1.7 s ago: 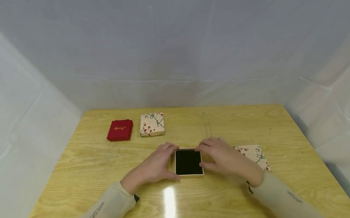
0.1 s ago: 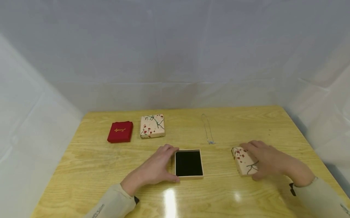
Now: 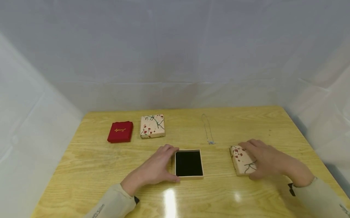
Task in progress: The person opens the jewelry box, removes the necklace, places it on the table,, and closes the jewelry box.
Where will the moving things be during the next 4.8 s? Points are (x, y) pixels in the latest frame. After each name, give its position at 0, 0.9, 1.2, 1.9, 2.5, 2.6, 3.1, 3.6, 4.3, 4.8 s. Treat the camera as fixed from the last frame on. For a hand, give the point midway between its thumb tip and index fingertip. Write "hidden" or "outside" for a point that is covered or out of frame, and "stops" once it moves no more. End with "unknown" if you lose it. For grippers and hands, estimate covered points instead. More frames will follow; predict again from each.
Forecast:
cream floral box lid: (246, 160) (223, 153) (212, 154) (193, 158) (190, 160) stops
jewelry box base with black lining: (189, 163) (191, 163) (191, 164) (183, 172) hidden hidden hidden hidden hidden hidden
right hand: (235, 158) (215, 151) (205, 152) (186, 156) (183, 158) (183, 158) (182, 160) (187, 160) (191, 161) (190, 160)

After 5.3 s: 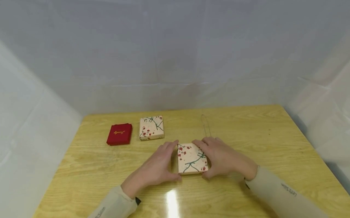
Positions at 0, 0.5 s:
cream floral box lid: (192, 158) (194, 145)
right hand: (192, 157) (194, 144)

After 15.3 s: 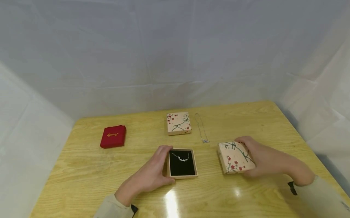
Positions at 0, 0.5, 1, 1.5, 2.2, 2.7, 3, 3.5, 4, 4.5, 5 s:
cream floral box lid: (236, 157) (245, 158) (252, 157) stops
right hand: (231, 154) (240, 156) (248, 156) (249, 156) (246, 152) (231, 146) (216, 145) (196, 152) (188, 155) stops

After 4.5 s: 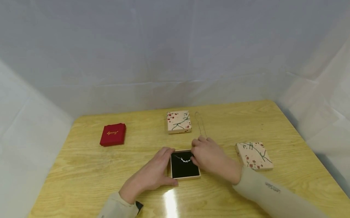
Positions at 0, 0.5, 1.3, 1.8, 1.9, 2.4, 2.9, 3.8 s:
black pad with silver necklace: (185, 164) (185, 164) (185, 164) (184, 164) (184, 164) (184, 164) (184, 164) (185, 156)
right hand: (188, 156) (189, 155) (189, 153) (188, 156) (189, 157) (184, 154) (184, 154) (186, 143)

